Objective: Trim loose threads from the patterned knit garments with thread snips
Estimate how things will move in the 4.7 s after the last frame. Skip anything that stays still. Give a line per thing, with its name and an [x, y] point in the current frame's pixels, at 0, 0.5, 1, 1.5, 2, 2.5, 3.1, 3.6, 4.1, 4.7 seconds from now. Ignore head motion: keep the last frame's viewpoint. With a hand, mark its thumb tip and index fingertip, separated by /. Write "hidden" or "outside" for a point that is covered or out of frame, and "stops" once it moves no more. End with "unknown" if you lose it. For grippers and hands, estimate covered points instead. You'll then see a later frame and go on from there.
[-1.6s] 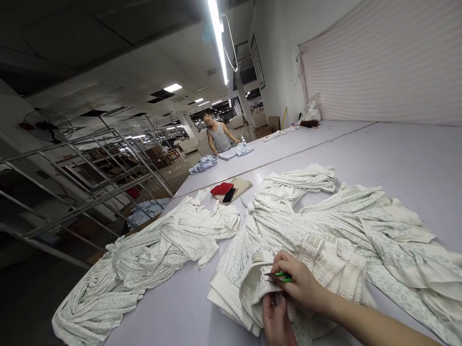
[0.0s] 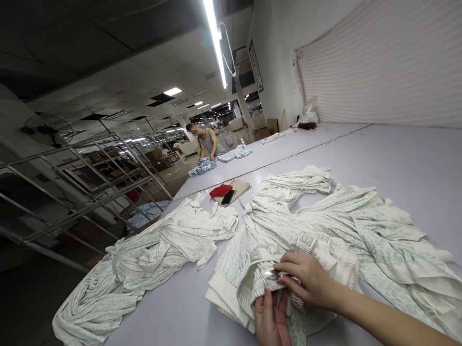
green-handled thread snips: [278, 274] [290, 276] [286, 275] [289, 274] [286, 268] [288, 271] [286, 267] [314, 339] [295, 321] [288, 298]
left hand: [264, 288]/[267, 284] [264, 287]/[267, 283] [266, 286]/[269, 287] [268, 285]/[271, 284] [264, 283]/[267, 282] [263, 286]/[267, 281] [265, 285]/[268, 282] [257, 289]/[258, 290] [253, 291]/[256, 291] [255, 293]/[260, 294]
right hand: [277, 276]/[271, 273] [288, 278]/[280, 272] [285, 280]/[278, 273] [285, 278]/[277, 272] [285, 267]/[279, 266] [284, 272]/[278, 270] [284, 270]/[279, 268] outside [289, 336]/[291, 340] [276, 315]/[283, 311]

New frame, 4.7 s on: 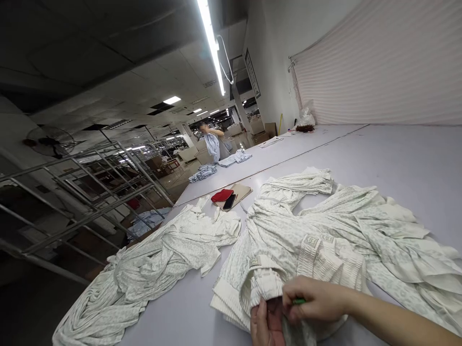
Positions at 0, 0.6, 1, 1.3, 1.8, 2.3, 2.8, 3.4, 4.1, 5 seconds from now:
green-handled thread snips: [297, 302] [283, 286] [282, 288] [283, 282] [281, 281] [287, 261] [284, 261] [299, 294] outside [307, 345]
white patterned knit pants: [261, 270] [259, 271] [260, 270] [260, 269] [262, 268] [264, 267] [273, 266] [276, 263] [279, 267] [279, 265]
left hand: [262, 298]/[268, 300] [261, 300]/[263, 294] [264, 297]/[267, 293] [264, 298]/[265, 294] [266, 300]/[267, 294] [272, 297]/[274, 294] [263, 296]/[263, 283] outside outside outside
right hand: [285, 320]/[292, 316] [279, 290]/[274, 285] [281, 288]/[275, 283] [278, 282]/[273, 278] [280, 280]/[275, 276] [276, 269]/[278, 266] [277, 268]/[276, 267] [290, 302]/[284, 292] outside [306, 345]/[301, 345]

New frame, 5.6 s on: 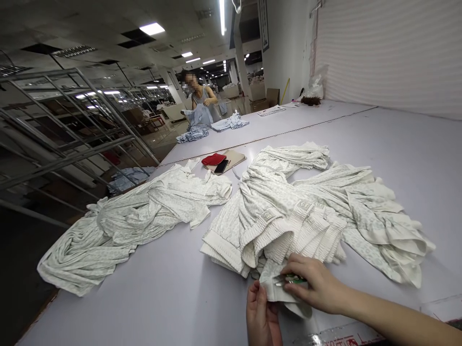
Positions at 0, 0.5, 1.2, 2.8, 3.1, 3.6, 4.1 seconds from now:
green-handled thread snips: [289, 280] [285, 269] [285, 268] [295, 221] [277, 219] [272, 226] [270, 226]
white patterned knit pants: [270, 221] [269, 222] [269, 222] [315, 206] stops
white patterned knit pants: hidden hidden hidden [242, 231] [248, 226] [250, 230] [252, 230]
left hand: [261, 286]/[261, 282] [267, 285]/[275, 292] [289, 294]/[293, 295] [239, 240]/[241, 254] [253, 233]/[248, 230] [263, 234]/[258, 231] [267, 236]/[264, 238]
right hand: [284, 287]/[280, 279] [296, 269]/[285, 269] [276, 272]/[273, 268] [290, 223]/[285, 223] [275, 223]/[269, 219] [271, 227]/[265, 227] [267, 226]/[263, 227]

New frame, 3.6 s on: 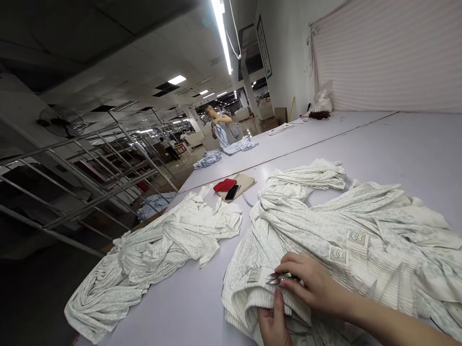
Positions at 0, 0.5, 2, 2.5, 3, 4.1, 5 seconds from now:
green-handled thread snips: [284, 278] [281, 278] [287, 272] [298, 275] [305, 310] [304, 293] [304, 279]
white patterned knit pants: [260, 278] [262, 278] hidden [275, 276] [274, 274] [275, 274] [269, 270]
left hand: [274, 287]/[270, 278] [279, 291]/[278, 287] unknown
right hand: [281, 280]/[275, 278] [277, 279]/[273, 279] [285, 276]/[281, 275] [301, 278]/[290, 271] [312, 308]/[291, 299] [303, 293]/[293, 286] [302, 284]/[293, 280]

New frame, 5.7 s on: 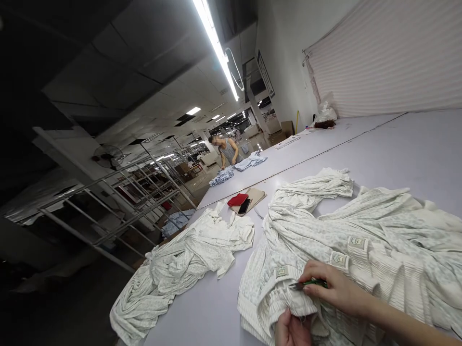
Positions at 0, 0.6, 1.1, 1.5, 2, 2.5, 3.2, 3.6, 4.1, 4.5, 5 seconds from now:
green-handled thread snips: [308, 284] [311, 281] [317, 303] [317, 303] [318, 305] [322, 294] [319, 301] [316, 302] [313, 301] [310, 294] [316, 341]
left hand: [284, 306]/[281, 284] [285, 303]/[283, 290] [290, 299]/[290, 293] [291, 304]/[298, 305] [292, 301]/[298, 300] [293, 301]/[298, 300] [291, 302]/[295, 298] [290, 304]/[296, 299] [290, 304]/[296, 299] [290, 304]/[293, 299] [282, 308]/[286, 302]
right hand: [303, 289]/[298, 289] [308, 287]/[302, 286] [317, 304]/[307, 299] [316, 304]/[308, 300] [318, 303]/[310, 298] [316, 303]/[306, 288] [318, 309]/[311, 299] [315, 302]/[307, 299] [313, 297]/[307, 297] [310, 295]/[307, 293] [317, 342]/outside

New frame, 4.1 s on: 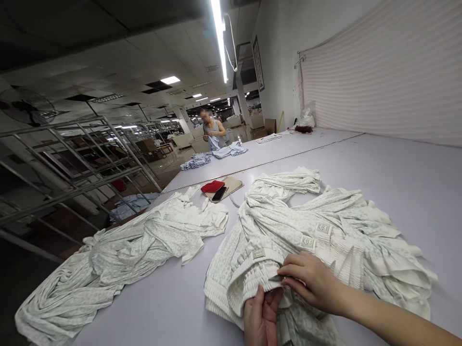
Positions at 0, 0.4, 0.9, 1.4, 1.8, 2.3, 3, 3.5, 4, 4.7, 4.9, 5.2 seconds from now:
green-handled thread snips: [282, 279] [280, 274] [280, 314] [274, 314] [265, 287] [237, 290] [233, 276] [235, 276] [240, 274] [251, 276] [249, 277] [253, 268]
white patterned knit pants: [258, 262] [258, 261] [254, 265] [247, 271] [248, 272] [289, 266] [287, 257] stops
left hand: [261, 283]/[266, 279] [260, 284]/[263, 279] [249, 289]/[254, 283] [243, 294]/[244, 285] [240, 298]/[246, 287] [314, 309]/[310, 296] [233, 289]/[229, 285] [239, 286]/[235, 282] [253, 285]/[242, 280] [255, 298]/[246, 293] [227, 308]/[223, 311] [230, 310]/[234, 312]
right hand: [283, 276]/[277, 276] [281, 274]/[276, 273] [280, 315]/[274, 320] [272, 313]/[266, 318] [261, 290]/[256, 284] [234, 295]/[231, 291] [232, 277]/[227, 278] [234, 276]/[231, 279] [239, 276]/[235, 276] [252, 281]/[245, 275] [258, 278]/[248, 275] [259, 268]/[250, 267]

